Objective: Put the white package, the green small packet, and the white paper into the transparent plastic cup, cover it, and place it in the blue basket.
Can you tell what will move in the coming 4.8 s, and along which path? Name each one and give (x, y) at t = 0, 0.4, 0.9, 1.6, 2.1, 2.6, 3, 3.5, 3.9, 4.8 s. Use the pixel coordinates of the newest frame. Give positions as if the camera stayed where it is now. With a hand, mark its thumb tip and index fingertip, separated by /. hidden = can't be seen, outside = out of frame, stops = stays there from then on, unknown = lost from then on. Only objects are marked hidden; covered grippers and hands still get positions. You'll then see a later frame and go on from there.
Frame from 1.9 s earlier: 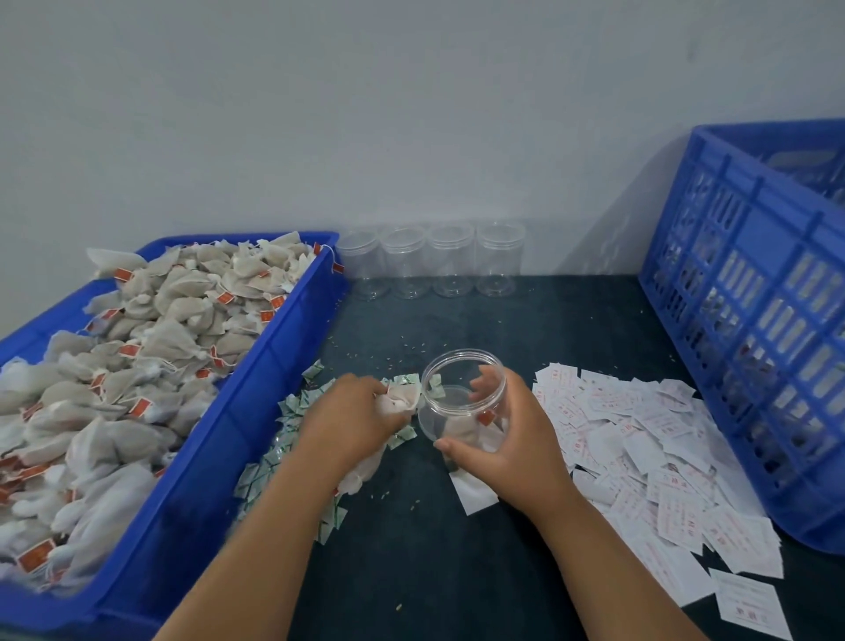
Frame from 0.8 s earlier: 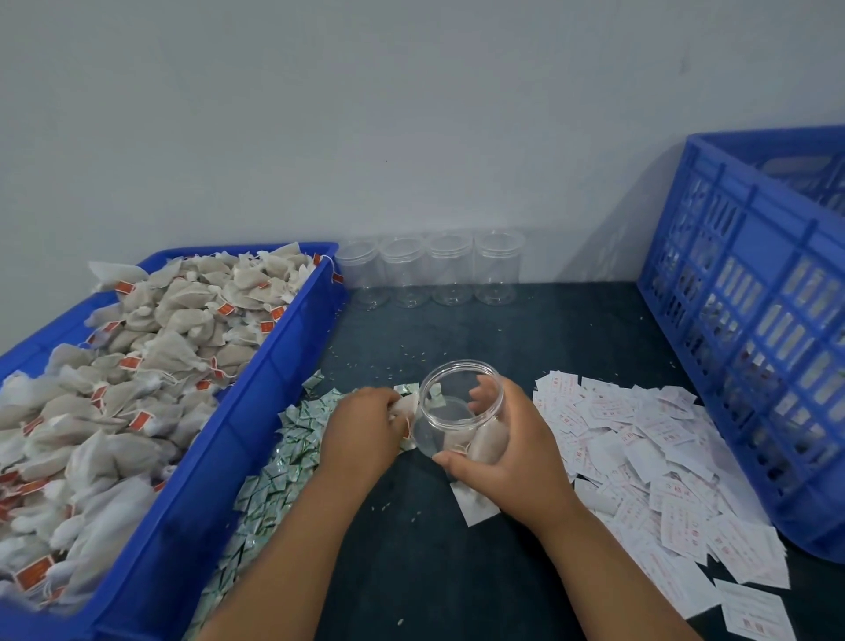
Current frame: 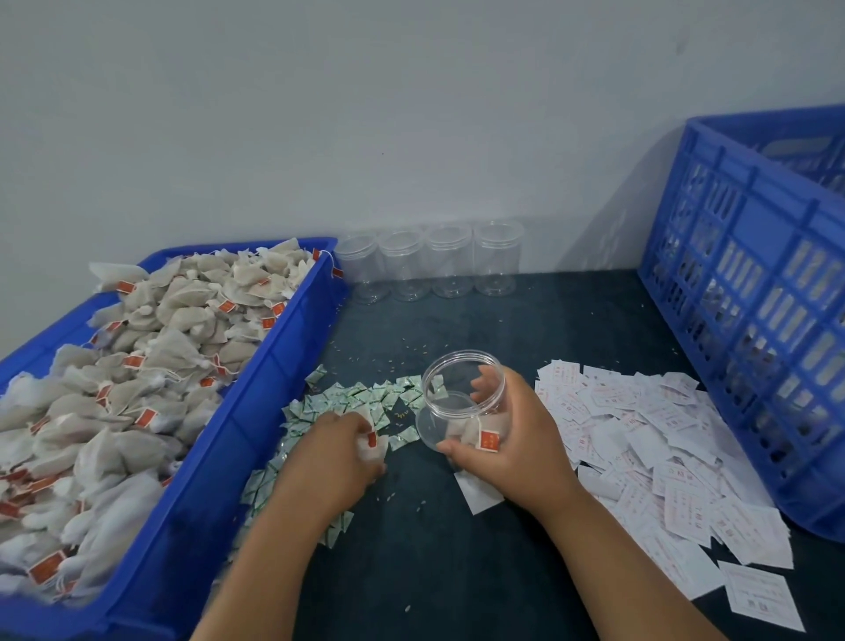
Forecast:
transparent plastic cup: (465, 402) (465, 403) (464, 405) (463, 407) (466, 401) (471, 398) (467, 401) (470, 406) (500, 381) (478, 396)
bunch of white tea bags: (370, 439) (369, 404) (393, 354) (457, 409) (463, 406) (467, 404) (463, 405) (470, 417) (494, 388) (472, 405)
small green packet: hidden hidden hidden hidden hidden (407, 436) (390, 378) (473, 401) (498, 373) (466, 386)
white paper slip: (479, 490) (479, 490) (479, 490) (479, 490) (479, 490) (479, 490) (479, 490) (479, 490) (479, 490) (430, 360)
left hand: (388, 453)/(374, 431) (355, 373)/(367, 383) (370, 324)/(387, 323) (432, 329)/(440, 339) (373, 344)/(385, 361) (407, 440)/(402, 426) (386, 376)/(388, 372) (466, 395)/(466, 381) (433, 408)/(418, 418) (431, 357)/(436, 365)
right hand: (439, 452)/(470, 370) (440, 451)/(471, 368) (435, 457)/(465, 373) (434, 448)/(465, 370) (439, 443)/(472, 367) (444, 440)/(472, 370) (442, 445)/(469, 372) (439, 448)/(472, 365) (466, 413)/(510, 348) (447, 435)/(484, 360)

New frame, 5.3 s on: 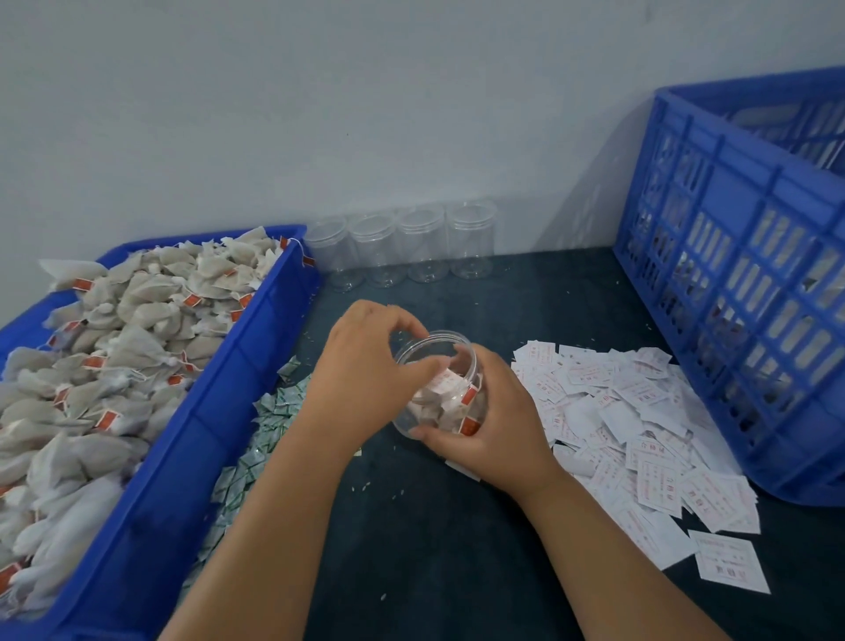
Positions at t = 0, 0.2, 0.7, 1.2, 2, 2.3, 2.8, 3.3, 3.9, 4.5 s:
transparent plastic cup: (442, 386) (444, 380) (450, 374) (458, 371) (439, 401) (443, 408) (436, 427) (441, 418) stops
clear round plastic lid: (417, 412) (417, 412) (415, 411) (402, 406) (424, 381) (428, 383) (431, 396) (431, 393) (438, 388) (435, 399)
bunch of white tea bags: (440, 402) (438, 389) (445, 382) (452, 379) hidden hidden hidden hidden hidden hidden
white paper slip: (448, 386) (454, 372) (463, 375) (470, 374) hidden hidden hidden hidden hidden hidden
left hand: (446, 354)/(426, 339) (386, 330)/(387, 340) (423, 412)/(402, 394) (375, 387)/(374, 366) (459, 409)/(447, 357) (476, 400)/(456, 347) (473, 412)/(468, 394) (482, 390)/(458, 379) (467, 371)/(460, 377) (477, 383)/(459, 390)
right hand: (413, 427)/(446, 347) (416, 426)/(452, 343) (421, 416)/(463, 337) (426, 411)/(467, 339) (411, 434)/(432, 357) (411, 442)/(422, 365) (411, 453)/(416, 374) (407, 455)/(405, 399) (412, 457)/(411, 408) (399, 448)/(398, 391)

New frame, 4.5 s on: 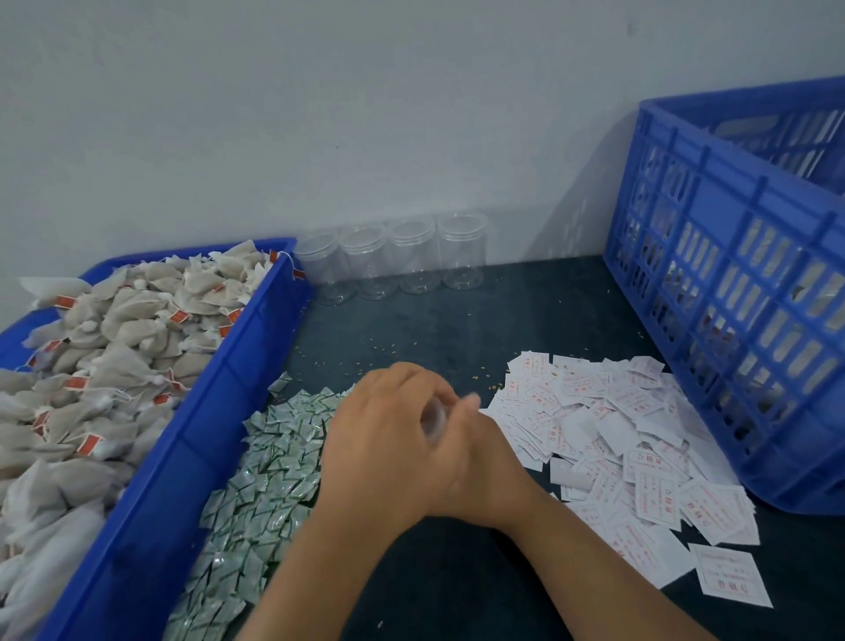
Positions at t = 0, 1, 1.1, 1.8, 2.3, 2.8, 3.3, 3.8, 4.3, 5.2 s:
transparent plastic cup: (433, 434) (418, 436) (424, 454) (406, 456) (416, 442) (417, 426) (426, 420) (473, 312) outside outside
clear round plastic lid: (429, 418) (413, 415) (417, 428) (399, 428) (411, 414) (413, 399) (427, 385) (479, 260) outside outside
bunch of white tea bags: hidden hidden hidden hidden hidden hidden (422, 416) (470, 312) outside hidden
left hand: (471, 399)/(453, 407) (457, 408)/(443, 400) (446, 423)/(451, 422) (440, 443)/(436, 392) (446, 425)/(444, 384) (456, 426)/(420, 358) (401, 425)/(404, 381) (435, 296)/(442, 263) outside/(836, 161) outside
right hand: (393, 466)/(392, 409) (393, 484)/(388, 407) (409, 491)/(392, 427) (385, 485)/(385, 409) (401, 483)/(396, 406) (403, 472)/(405, 393) (406, 433)/(432, 376) (435, 316)/(467, 207) outside outside/(823, 198)

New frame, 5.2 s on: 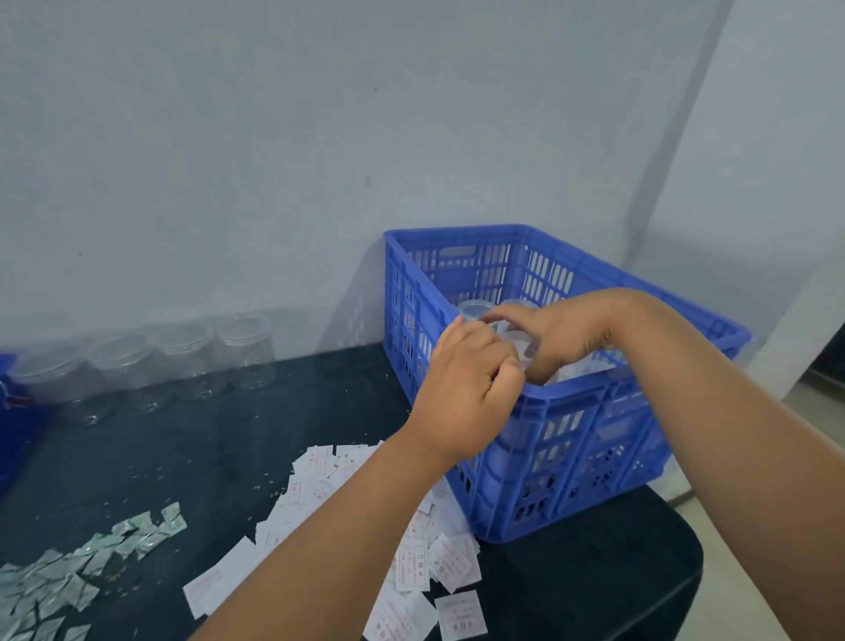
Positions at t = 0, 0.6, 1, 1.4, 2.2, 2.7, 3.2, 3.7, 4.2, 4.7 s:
transparent plastic cup: (247, 352) (247, 352) (247, 352) (247, 352) (233, 373) (172, 565) (191, 585) (164, 604) (208, 560) (174, 584)
clear round plastic lid: (243, 328) (243, 328) (243, 328) (243, 328) (239, 337) (180, 523) (168, 574) (129, 600) (95, 636) outside
left hand: (496, 356)/(489, 388) (449, 361)/(425, 401) (179, 532)/(143, 593) (143, 552)/(114, 604) (148, 559)/(112, 614) (80, 550)/(125, 576) (208, 571)/(213, 542) (175, 637)/(115, 566) (72, 594)/(63, 639) (61, 547)/(52, 541)
right hand: (525, 383)/(473, 319) (412, 276)/(438, 308) (212, 501)/(241, 544) (207, 411)/(253, 378) (209, 379)/(262, 347) (158, 603)/(192, 511) outside/(146, 563) outside/(158, 560) (163, 599)/(229, 504) (133, 636)/(185, 532)

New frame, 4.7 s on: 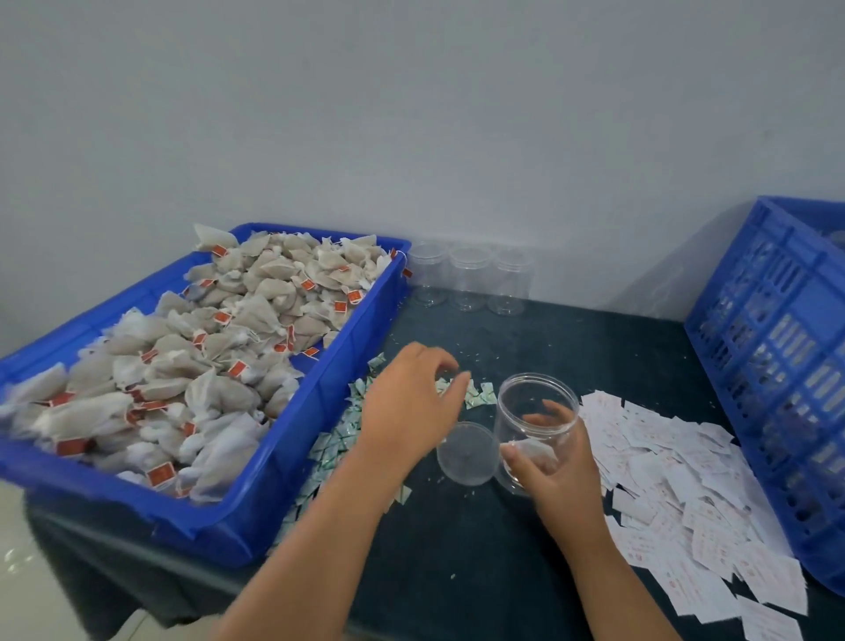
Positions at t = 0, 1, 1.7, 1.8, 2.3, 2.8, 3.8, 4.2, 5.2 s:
transparent plastic cup: (535, 434) (530, 436) (524, 437) (517, 439) (516, 438) (520, 446) (514, 442) (516, 440) (510, 437)
white tea bag with red tag: hidden hidden (321, 291) (360, 288) (514, 403) (527, 419) (514, 457) stops
left hand: (469, 371)/(457, 366) (308, 348)/(300, 348) (323, 254)/(315, 280) (376, 250)/(369, 281) (519, 393)/(534, 376) (518, 403)/(550, 372) (303, 385)/(307, 391) (307, 366)/(298, 381) (500, 298)/(489, 315)
right hand: (501, 452)/(538, 402) (499, 455)/(531, 407) (492, 458)/(527, 405) (487, 464)/(522, 406) (483, 460)/(520, 410) (489, 457)/(523, 409) (485, 472)/(514, 412) stops

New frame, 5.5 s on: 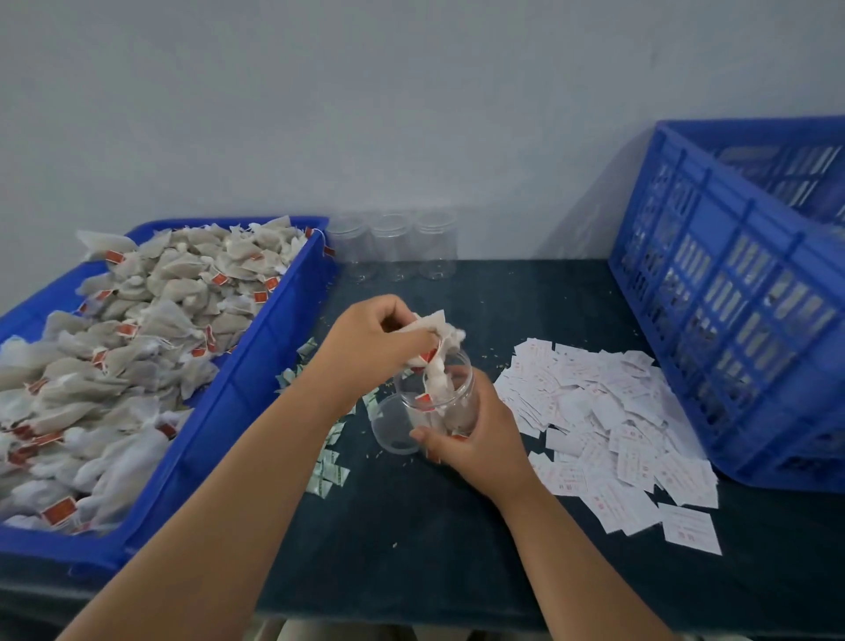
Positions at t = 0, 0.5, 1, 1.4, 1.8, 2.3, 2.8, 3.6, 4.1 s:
bunch of white tea bags: (436, 354) (425, 361) (440, 381) (438, 378) (446, 406) (446, 401) (448, 403) (444, 411) (445, 412)
white tea bag with red tag: hidden hidden hidden hidden hidden hidden (392, 300) (443, 390) (443, 391)
left hand: (437, 337)/(418, 339) (450, 344)/(409, 343) (424, 352)/(436, 348) (442, 346)/(439, 314) (436, 332)/(462, 342) (416, 370)/(406, 370) (396, 289)/(392, 277) (372, 396)/(362, 382) (374, 393)/(357, 382)

